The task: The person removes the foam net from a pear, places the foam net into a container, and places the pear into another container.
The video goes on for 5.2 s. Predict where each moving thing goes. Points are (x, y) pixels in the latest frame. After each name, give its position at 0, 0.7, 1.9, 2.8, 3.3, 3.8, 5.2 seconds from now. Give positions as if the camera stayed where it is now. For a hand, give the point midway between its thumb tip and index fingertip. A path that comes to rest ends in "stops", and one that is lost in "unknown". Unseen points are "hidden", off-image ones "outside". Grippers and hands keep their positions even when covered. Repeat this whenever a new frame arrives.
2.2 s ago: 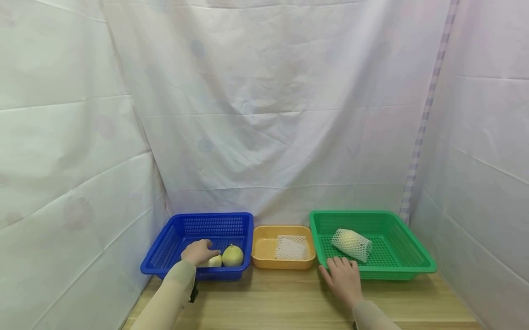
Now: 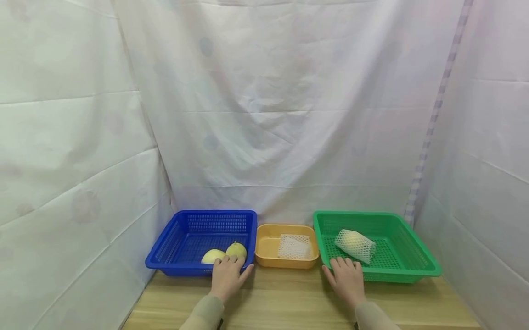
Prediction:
white foam net: (356, 246) (356, 246) (356, 246) (347, 244) stops
right hand: (328, 271) (327, 270) (342, 233) (349, 231) (351, 235) (351, 240) (350, 244)

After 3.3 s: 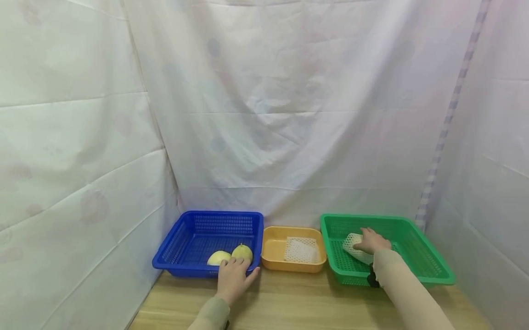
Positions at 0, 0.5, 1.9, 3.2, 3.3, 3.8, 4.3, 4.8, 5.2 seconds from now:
right hand: (360, 240) (359, 244) (358, 249) (356, 254) (356, 253) (357, 254) (360, 252) (359, 248) (357, 248)

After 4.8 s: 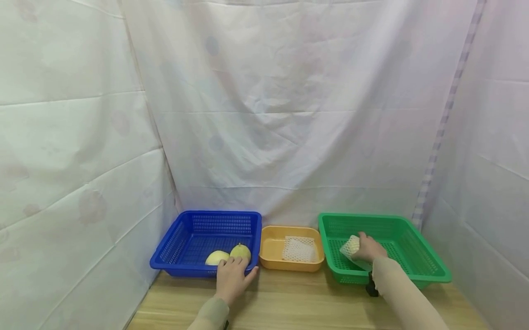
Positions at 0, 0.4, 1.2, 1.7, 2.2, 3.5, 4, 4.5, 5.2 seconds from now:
yellow pear: (355, 245) (354, 243) (353, 240) (354, 239) (354, 238) (353, 234) (352, 233) (349, 233) (341, 235)
white foam net: (351, 249) (350, 247) (350, 244) (351, 243) (351, 241) (349, 236) (348, 235) (345, 233) (338, 236)
right hand: (357, 247) (355, 247) (354, 243) (355, 243) (354, 241) (353, 236) (352, 235) (349, 234) (341, 237)

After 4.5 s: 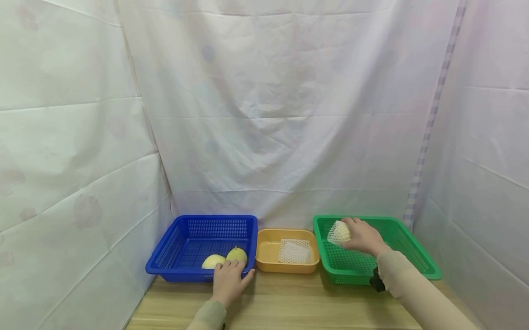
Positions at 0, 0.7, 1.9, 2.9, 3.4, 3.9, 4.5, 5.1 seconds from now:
yellow pear: (343, 233) (335, 235) (325, 243) (312, 251) (306, 257) (303, 264) (299, 273) (297, 281)
white foam net: (339, 234) (332, 236) (322, 244) (309, 252) (303, 258) (299, 265) (296, 275) (295, 282)
right hand: (343, 234) (335, 237) (324, 246) (310, 252) (305, 260) (302, 266) (299, 276) (298, 284)

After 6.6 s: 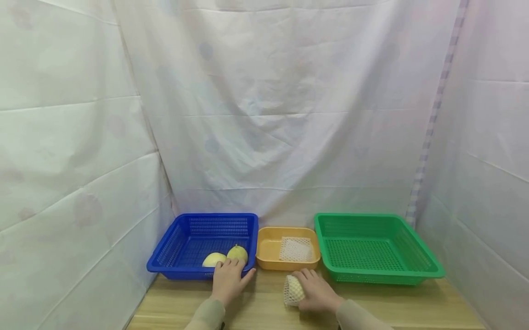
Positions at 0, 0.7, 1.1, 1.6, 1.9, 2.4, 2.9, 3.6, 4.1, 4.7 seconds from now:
left hand: (249, 273) (252, 262) (266, 263) (284, 282) (288, 288) (297, 290) (301, 290) (300, 293) stops

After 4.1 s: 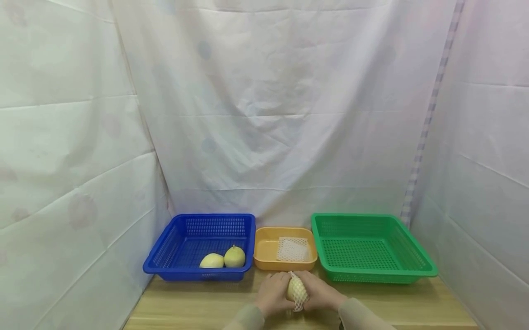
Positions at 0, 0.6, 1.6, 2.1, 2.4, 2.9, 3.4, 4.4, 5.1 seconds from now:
yellow pear: (296, 290) (295, 287) (292, 288) (294, 289) (296, 289) (295, 287) (291, 286) (278, 286) (274, 288)
left hand: (295, 294) (294, 293) (293, 290) (297, 291) (298, 292) (297, 290) (291, 289) (278, 289) (273, 291)

